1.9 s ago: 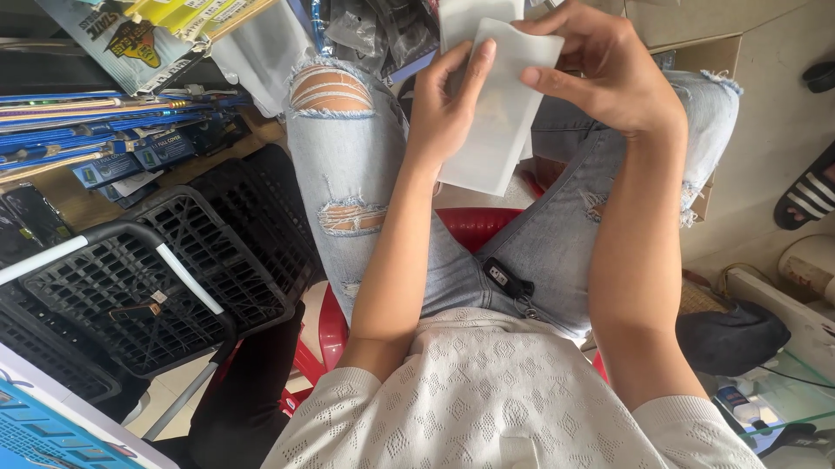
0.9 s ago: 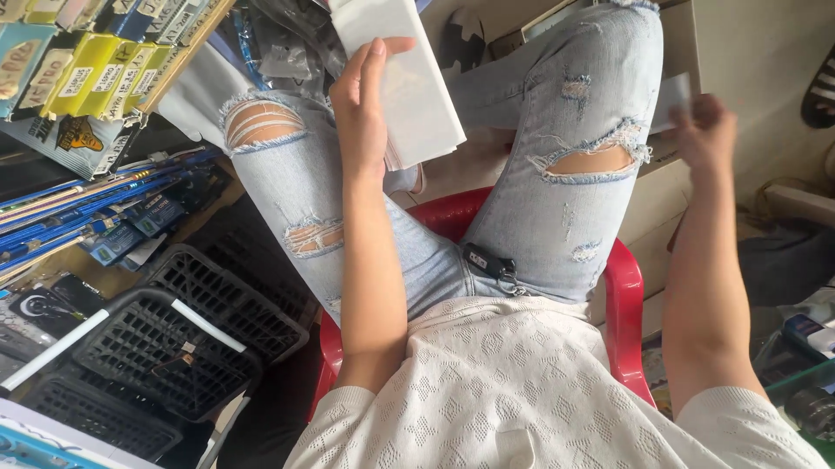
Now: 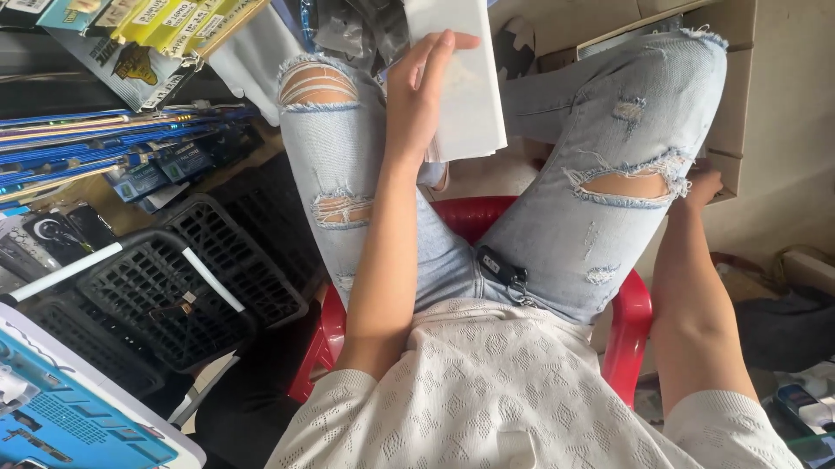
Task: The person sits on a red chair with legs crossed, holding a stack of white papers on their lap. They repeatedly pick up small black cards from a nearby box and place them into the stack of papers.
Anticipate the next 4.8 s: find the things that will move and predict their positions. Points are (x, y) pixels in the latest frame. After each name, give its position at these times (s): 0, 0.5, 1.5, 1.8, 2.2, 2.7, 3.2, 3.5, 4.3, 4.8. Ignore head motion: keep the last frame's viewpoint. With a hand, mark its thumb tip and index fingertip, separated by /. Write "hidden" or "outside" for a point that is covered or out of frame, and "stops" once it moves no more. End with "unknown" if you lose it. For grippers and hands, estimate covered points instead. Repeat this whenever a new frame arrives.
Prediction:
stack of white paper sleeves: (462, 78) (463, 75) (435, 47) (440, 50) (457, 57) (457, 64) (454, 66) (457, 68) (457, 68) (464, 71)
white paper sleeve: (465, 81) (466, 80) (473, 59) (486, 37) (497, 48) (496, 56) (493, 49) (485, 44) (470, 55) (485, 60)
left hand: (446, 37)/(477, 49) (451, 37)/(480, 50) (463, 44)/(456, 8) (462, 36)/outside (475, 47)/(483, 56) (477, 51)/(493, 50) (472, 49)/(461, 81) (459, 44)/(477, 39) (446, 33)/(465, 23) (461, 45)/(474, 23)
right hand: (693, 168)/(685, 170) (690, 167)/(681, 174) outside outside outside outside outside outside outside outside

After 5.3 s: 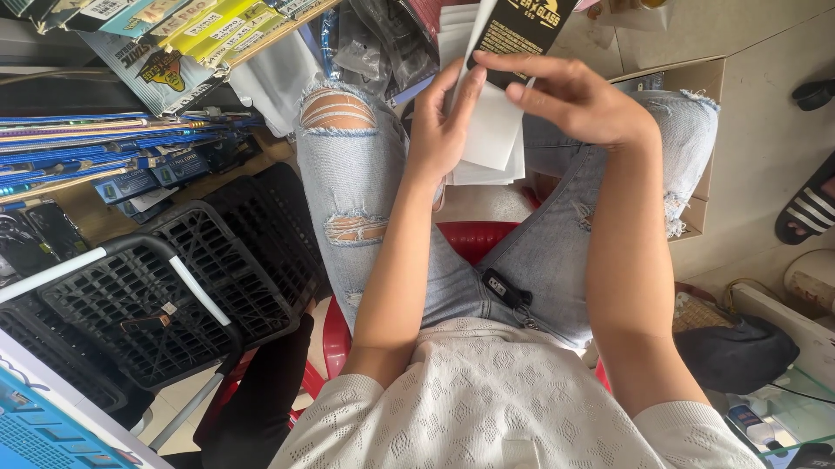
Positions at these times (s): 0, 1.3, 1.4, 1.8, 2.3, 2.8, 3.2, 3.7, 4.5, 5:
white paper sleeve: (500, 94) (510, 104) (513, 104) (504, 100) (513, 105) (508, 103) (500, 96) (506, 100) (498, 96) (508, 105)
black screen protector with gold print: (522, 31) (541, 42) (545, 45) (529, 38) (542, 46) (538, 44) (522, 35) (534, 41) (514, 35) (528, 44)
left hand: (482, 75)/(495, 54) (493, 85)/(507, 71) (495, 87)/(506, 66) (486, 78)/(497, 54) (496, 89)/(504, 69) (492, 87)/(490, 62) (480, 74)/(496, 64) (489, 81)/(496, 69) (479, 73)/(493, 73) (493, 82)/(498, 65)
right hand: (511, 89)/(479, 60) (591, 5)/outside (592, 3)/outside (513, 101)/(481, 64) (564, 20)/outside (567, 19)/outside (516, 93)/(489, 49) (573, 12)/outside (559, 39)/(537, 30) (531, 69)/(520, 11)

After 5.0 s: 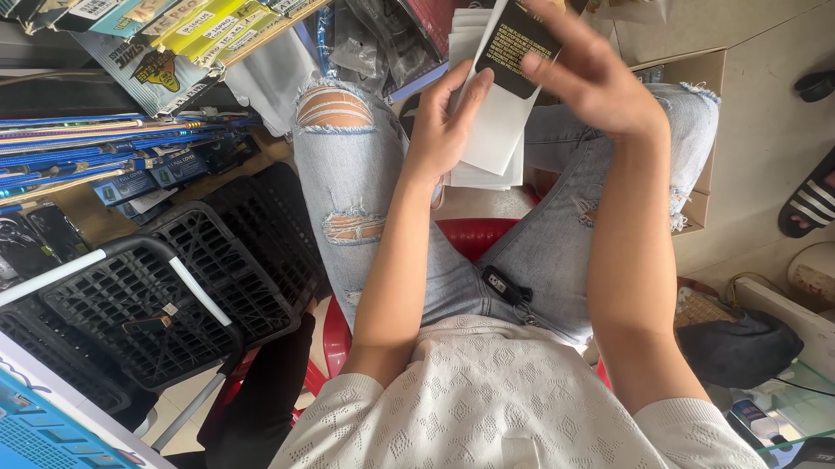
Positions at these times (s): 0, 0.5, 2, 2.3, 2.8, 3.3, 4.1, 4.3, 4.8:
stack of white paper sleeves: (488, 104) (491, 107) (488, 77) (484, 78) (477, 73) (477, 73) (472, 68) (481, 66) (490, 94)
white paper sleeve: (505, 99) (509, 102) (508, 121) (508, 123) (506, 116) (505, 121) (496, 119) (500, 123) (717, 54)
black screen protector with gold print: (524, 36) (540, 39) (582, 14) (562, 19) (563, 23) (548, 26) hidden hidden hidden
left hand: (489, 77)/(495, 59) (493, 85)/(489, 60) (502, 82)/(498, 112) (504, 86)/(514, 96) (496, 79)/(513, 71) (498, 79)/(506, 93) (485, 73)/(500, 83) (492, 76)/(499, 96) (475, 60)/(504, 73)
right hand: (528, 62)/(516, 3) outside outside outside outside (553, 14)/(574, 5) (520, 65)/(516, 52) (521, 75)/(517, 55) outside

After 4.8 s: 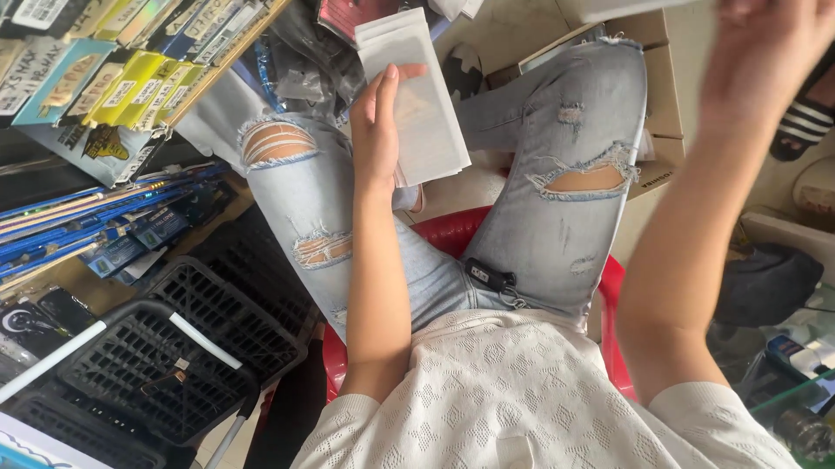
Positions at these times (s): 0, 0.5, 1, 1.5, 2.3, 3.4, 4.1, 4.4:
stack of white paper sleeves: (415, 98) (425, 102) (428, 103) (427, 101) (383, 66) (415, 104) stops
white paper sleeve: (633, 7) (645, 141) (637, 139) hidden hidden hidden hidden hidden
white paper sleeve: (420, 107) (431, 111) (432, 111) (432, 108) (429, 96) (443, 96) (451, 96) (438, 88)
left hand: (389, 70)/(425, 75) (403, 76)/(434, 80) (406, 75)/(435, 80) (404, 96)/(436, 77) (405, 77)/(395, 43) (431, 92)/(443, 89) (430, 95)/(442, 95) (414, 85)/(429, 87)
right hand: outside (647, 146)/(652, 147) (618, 154)/(624, 159) (652, 134)/(661, 124) (451, 28)/(455, 8) (465, 24)/(467, 40) outside outside

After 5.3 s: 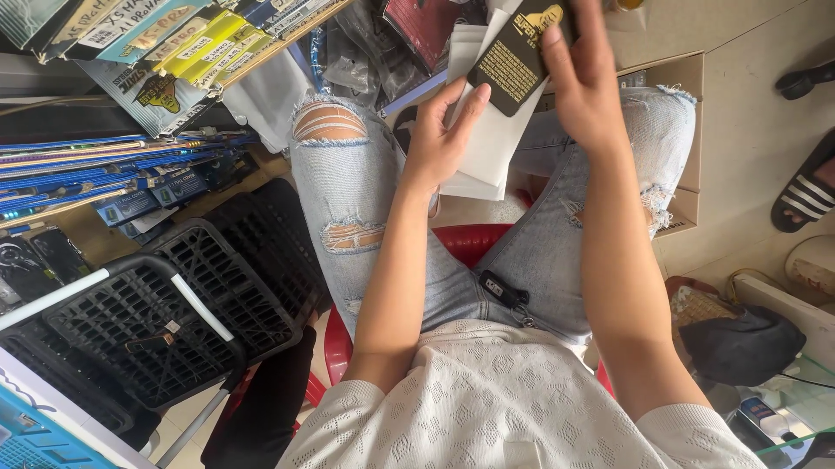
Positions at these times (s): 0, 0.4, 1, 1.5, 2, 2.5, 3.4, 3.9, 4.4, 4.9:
black screen protector with gold print: (524, 50) (519, 39) (521, 40) (532, 49) (511, 38) (499, 41) (523, 47) (517, 47) (519, 49) (526, 54)
left hand: (484, 91)/(496, 88) (478, 85)/(490, 78) (479, 86)/(484, 96) (488, 95)/(492, 79) (475, 84)/(486, 71) (468, 82)/(482, 78) (483, 92)/(487, 77) (481, 92)/(488, 86) (482, 96)/(469, 72) (487, 97)/(496, 83)
right hand: (553, 29)/outside (502, 92)/(473, 64) (507, 83)/(497, 33) (572, 15)/outside (512, 76)/(489, 48) (524, 59)/(513, 16) (560, 30)/outside (526, 64)/(501, 37) (511, 79)/(500, 31) (575, 22)/(582, 2)

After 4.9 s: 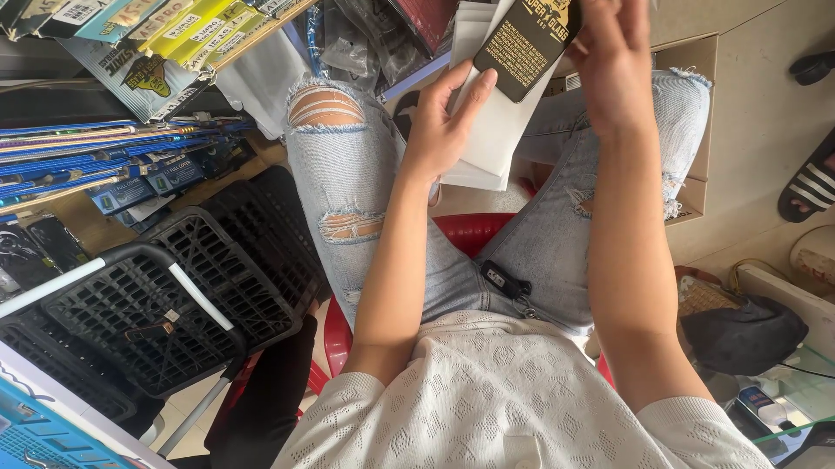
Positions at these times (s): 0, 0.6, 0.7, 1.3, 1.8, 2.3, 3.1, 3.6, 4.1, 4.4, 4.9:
stack of white paper sleeves: (480, 104) (471, 85) (462, 79) (461, 67) (463, 68) (453, 84) (459, 101) (472, 102) (482, 102) (491, 96) (487, 93)
white paper sleeve: (506, 99) (503, 107) (497, 115) (494, 117) (494, 122) (484, 131) (585, 48) (764, 95) hidden hidden hidden
black screen protector with gold print: (532, 34) (529, 39) (519, 47) (536, 17) (536, 25) (513, 31) hidden hidden hidden hidden hidden
left hand: (491, 80)/(500, 65) (471, 64)/(482, 48) (472, 64)/(476, 80) (475, 64)/(480, 89) (477, 70)/(485, 90) (471, 71)/(481, 96) (448, 63)/(487, 66) (466, 65)/(498, 68) (477, 69)/(506, 74) (488, 64)/(514, 68) (476, 76)/(505, 55)
right hand: outside (558, 16)/(575, 29) (543, 28)/(568, 45) outside (557, 21)/outside (532, 49)/(539, 10) (648, 7)/outside (799, 111)/(801, 117) (663, 198)/(668, 187) (668, 200)/(674, 191) (680, 162)/(690, 160)

